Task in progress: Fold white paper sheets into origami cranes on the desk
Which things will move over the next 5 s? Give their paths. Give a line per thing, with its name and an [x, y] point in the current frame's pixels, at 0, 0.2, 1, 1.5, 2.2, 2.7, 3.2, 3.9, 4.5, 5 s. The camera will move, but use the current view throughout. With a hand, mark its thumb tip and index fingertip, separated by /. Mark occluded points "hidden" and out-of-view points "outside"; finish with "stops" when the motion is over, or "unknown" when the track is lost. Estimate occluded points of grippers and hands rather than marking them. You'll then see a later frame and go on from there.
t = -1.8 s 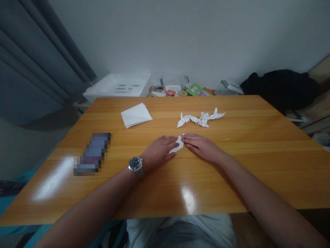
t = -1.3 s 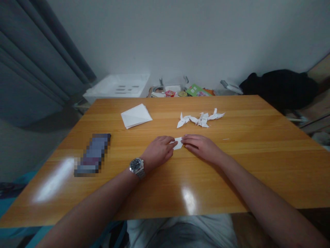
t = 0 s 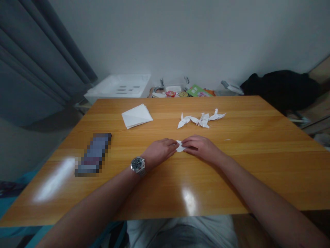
right hand: [185, 150]/[182, 149] [184, 150]/[182, 149] [185, 150]/[181, 149] [184, 148]/[181, 148] [188, 141]/[184, 139] [188, 141]/[184, 140] [185, 147]/[182, 148] [182, 150]/[180, 151] stops

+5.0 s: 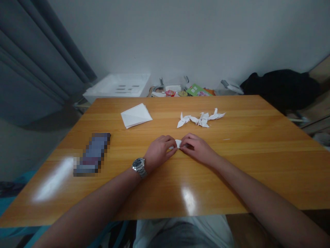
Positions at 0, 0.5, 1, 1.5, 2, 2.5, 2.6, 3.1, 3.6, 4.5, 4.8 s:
left hand: [177, 148]/[176, 148] [176, 146]/[176, 147] [177, 146]/[177, 146] [176, 145]/[177, 145] [176, 144]/[176, 144] [176, 150]/[178, 143] [176, 151]/[177, 143] [174, 150]/[176, 145] [174, 150]/[176, 144] [177, 154]/[178, 144] [176, 157]/[176, 144]

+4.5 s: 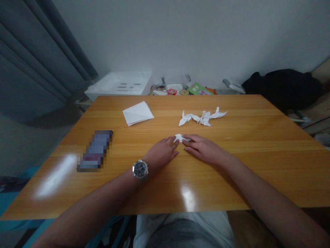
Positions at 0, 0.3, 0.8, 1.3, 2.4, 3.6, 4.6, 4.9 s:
left hand: [178, 152]/[180, 142] [178, 155]/[178, 142] [177, 152]/[177, 141] [179, 151]/[178, 138] [178, 147]/[181, 141] [180, 144]/[180, 145] [179, 141]/[180, 141] [180, 142]/[180, 142]
right hand: [187, 149]/[181, 144] [188, 149]/[183, 144] [188, 149]/[182, 143] [185, 152]/[180, 145] [186, 146]/[183, 144] stops

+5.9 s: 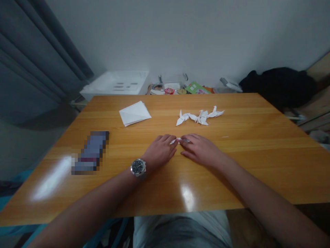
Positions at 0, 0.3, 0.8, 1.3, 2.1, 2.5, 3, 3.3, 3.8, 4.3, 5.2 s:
left hand: [176, 149]/[179, 142] [173, 154]/[177, 143] [171, 157]/[175, 144] [173, 155]/[174, 144] [177, 155]/[175, 142] [178, 153]/[177, 139] [176, 149]/[175, 138] [175, 148]/[174, 137] [172, 148]/[177, 137] [176, 148]/[178, 140] [177, 145]/[177, 147]
right hand: [183, 152]/[180, 144] [185, 153]/[180, 142] [187, 155]/[180, 143] [188, 156]/[180, 142] [187, 153]/[180, 140] [185, 152]/[180, 139] [183, 153]/[177, 145] [182, 155]/[174, 148] [186, 145]/[179, 141] [184, 148]/[179, 144] [182, 145]/[180, 146]

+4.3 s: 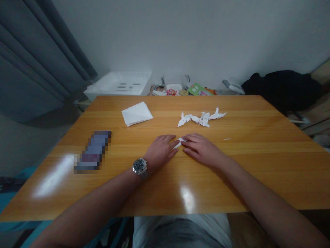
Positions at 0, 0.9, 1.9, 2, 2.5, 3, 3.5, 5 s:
left hand: [177, 149]/[179, 141] [178, 147]/[178, 148] [179, 147]/[180, 147] [179, 147]/[179, 147] [179, 146]/[179, 147] [178, 145]/[179, 146] [180, 145]/[181, 146] [177, 143]/[178, 143]
right hand: [185, 150]/[180, 145] [183, 146]/[181, 147] [183, 146]/[182, 146] [183, 146]/[182, 146] [183, 146]/[183, 146] [183, 146]/[183, 145] [183, 145]/[184, 147] [191, 142]/[187, 143]

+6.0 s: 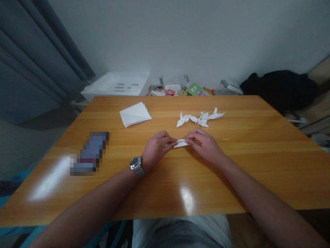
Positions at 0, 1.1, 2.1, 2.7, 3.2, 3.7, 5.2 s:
left hand: [176, 143]/[177, 142] [181, 152]/[183, 147] [178, 148]/[177, 146] [178, 148]/[177, 147] [177, 148]/[177, 148] [177, 152]/[179, 151] [179, 145]/[180, 142]
right hand: [188, 140]/[186, 142] [186, 144]/[184, 145] [183, 145]/[182, 146] [180, 147]/[181, 147] [181, 148]/[181, 150] [182, 150]/[180, 152] [185, 144]/[184, 145]

